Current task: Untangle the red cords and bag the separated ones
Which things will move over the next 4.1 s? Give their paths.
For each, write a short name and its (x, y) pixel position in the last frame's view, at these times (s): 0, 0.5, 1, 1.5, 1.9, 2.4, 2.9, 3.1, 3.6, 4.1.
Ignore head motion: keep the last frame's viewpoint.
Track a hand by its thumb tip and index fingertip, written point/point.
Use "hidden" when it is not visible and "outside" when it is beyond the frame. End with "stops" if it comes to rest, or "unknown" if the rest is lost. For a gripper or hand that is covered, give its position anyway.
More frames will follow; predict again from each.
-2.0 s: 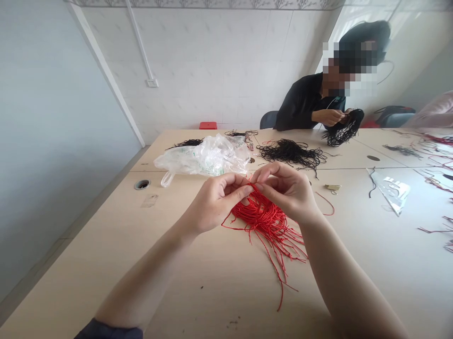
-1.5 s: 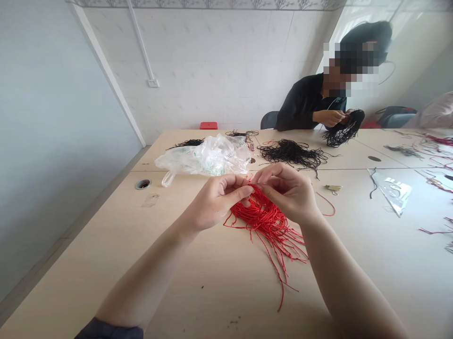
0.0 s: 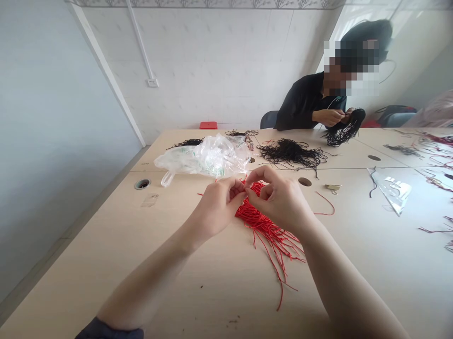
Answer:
bunch of red cords: (249, 195) (253, 195) (254, 201) (255, 206) (255, 207) (257, 203) (257, 202) (257, 202) (257, 202) (251, 201)
left hand: (250, 192)/(250, 196) (254, 186)/(255, 186) (255, 193)/(253, 200) (260, 209)/(257, 208) (261, 207)/(259, 209) (257, 203)/(257, 202) (260, 202)/(259, 201) (259, 204)/(257, 202) (256, 200)/(253, 198) (249, 198)/(250, 198)
right hand: (249, 192)/(252, 187) (253, 178)/(257, 176) (253, 188)/(251, 185) (257, 202)/(255, 199) (257, 199)/(257, 199) (258, 197)/(253, 192) (257, 195)/(255, 194) (257, 195)/(255, 196) (259, 185)/(253, 194) (252, 194)/(255, 196)

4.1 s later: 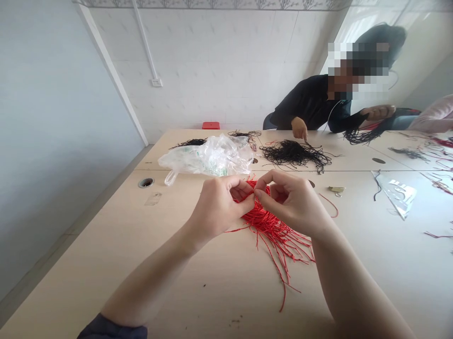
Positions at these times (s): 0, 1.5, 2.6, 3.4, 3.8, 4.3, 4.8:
left hand: (255, 198)/(256, 198) (262, 206)/(260, 201) (261, 209)/(259, 207) (262, 205)/(254, 204) (262, 208)/(253, 205) (260, 204)/(259, 202) (253, 202)/(256, 204)

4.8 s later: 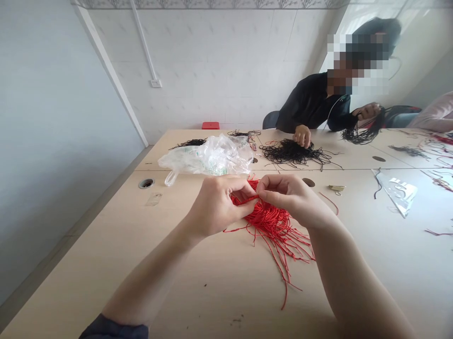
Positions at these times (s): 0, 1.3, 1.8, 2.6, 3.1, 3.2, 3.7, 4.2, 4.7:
bunch of red cords: (260, 204) (260, 199) (262, 199) (264, 199) (266, 201) (267, 202) (267, 208) (267, 211) (267, 212)
left hand: (253, 202)/(257, 203) (254, 193)/(255, 193) (261, 199)/(258, 194) (263, 196)/(259, 196) (267, 206)/(263, 202) (268, 206)/(264, 203) (271, 209)/(264, 207) (268, 212)/(259, 213) (269, 213)/(259, 216)
right hand: (257, 194)/(262, 200) (262, 185)/(256, 188) (263, 192)/(254, 190) (263, 186)/(261, 190) (264, 192)/(265, 191) (265, 192)/(265, 192) (265, 198)/(267, 201) (265, 201)/(268, 205) (264, 203)/(271, 207)

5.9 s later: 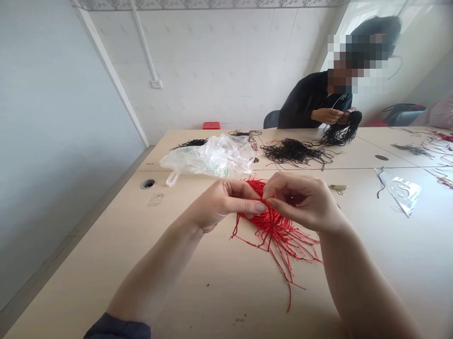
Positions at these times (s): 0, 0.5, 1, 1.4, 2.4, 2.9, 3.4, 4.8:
bunch of red cords: (268, 210) (261, 199) (258, 196) (261, 198) (259, 197) (264, 202) (264, 205) (267, 202)
left hand: (269, 211)/(260, 208) (262, 197)/(256, 196) (259, 190)/(259, 193) (263, 192)/(261, 193) (260, 195)/(255, 193) (265, 196)/(262, 196) (265, 195)/(253, 199) (267, 198)/(258, 203)
right hand: (267, 203)/(270, 204) (262, 190)/(259, 192) (256, 183)/(258, 189) (260, 180)/(261, 187) (258, 187)/(261, 190) (261, 184)/(264, 193) (259, 186)/(259, 190) (263, 187)/(265, 193)

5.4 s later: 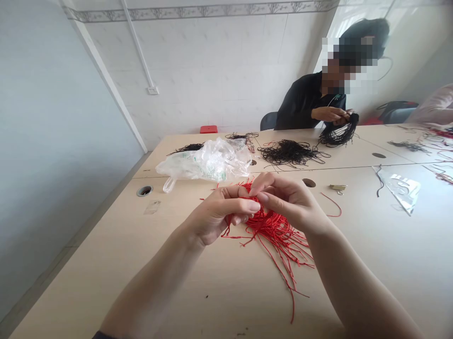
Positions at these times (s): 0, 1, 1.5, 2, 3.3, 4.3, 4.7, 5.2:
bunch of red cords: (258, 208) (259, 209) (267, 215) (266, 213) (262, 204) (258, 207) (262, 214) (260, 213)
left hand: (261, 207)/(243, 211) (261, 209)/(252, 206) (266, 214)/(262, 216) (263, 215)/(259, 213) (261, 198)/(250, 203) (257, 207)/(256, 210) stops
right hand: (261, 197)/(255, 199) (261, 200)/(261, 198) (262, 205)/(266, 206) (263, 203)/(265, 205) (267, 194)/(258, 196) (260, 201)/(263, 205) (260, 204)/(265, 210) (260, 206)/(266, 210)

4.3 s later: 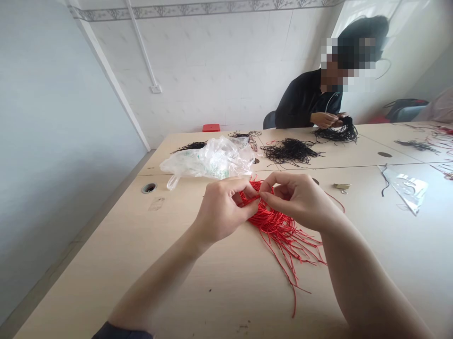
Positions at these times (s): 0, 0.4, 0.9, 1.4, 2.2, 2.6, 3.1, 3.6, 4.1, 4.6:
bunch of red cords: (260, 202) (264, 209) (261, 208) (270, 211) (256, 193) (260, 197) (261, 195) (261, 202) (267, 202) (286, 215)
left hand: (259, 202)/(258, 205) (264, 209)/(256, 207) (260, 207)/(257, 207) (270, 210)/(267, 211) (260, 187)/(254, 190) (262, 194)/(258, 197) (262, 192)/(255, 199) (263, 193)/(258, 200) (268, 197)/(259, 208) (256, 233)/(263, 251)
right hand: (262, 197)/(265, 201) (262, 199)/(267, 205) (262, 201)/(267, 205) (268, 200)/(273, 204) (262, 184)/(263, 190) (263, 187)/(267, 197) (265, 190)/(268, 194) (267, 194)/(269, 197) (272, 197)/(275, 200) (290, 218)/(290, 208)

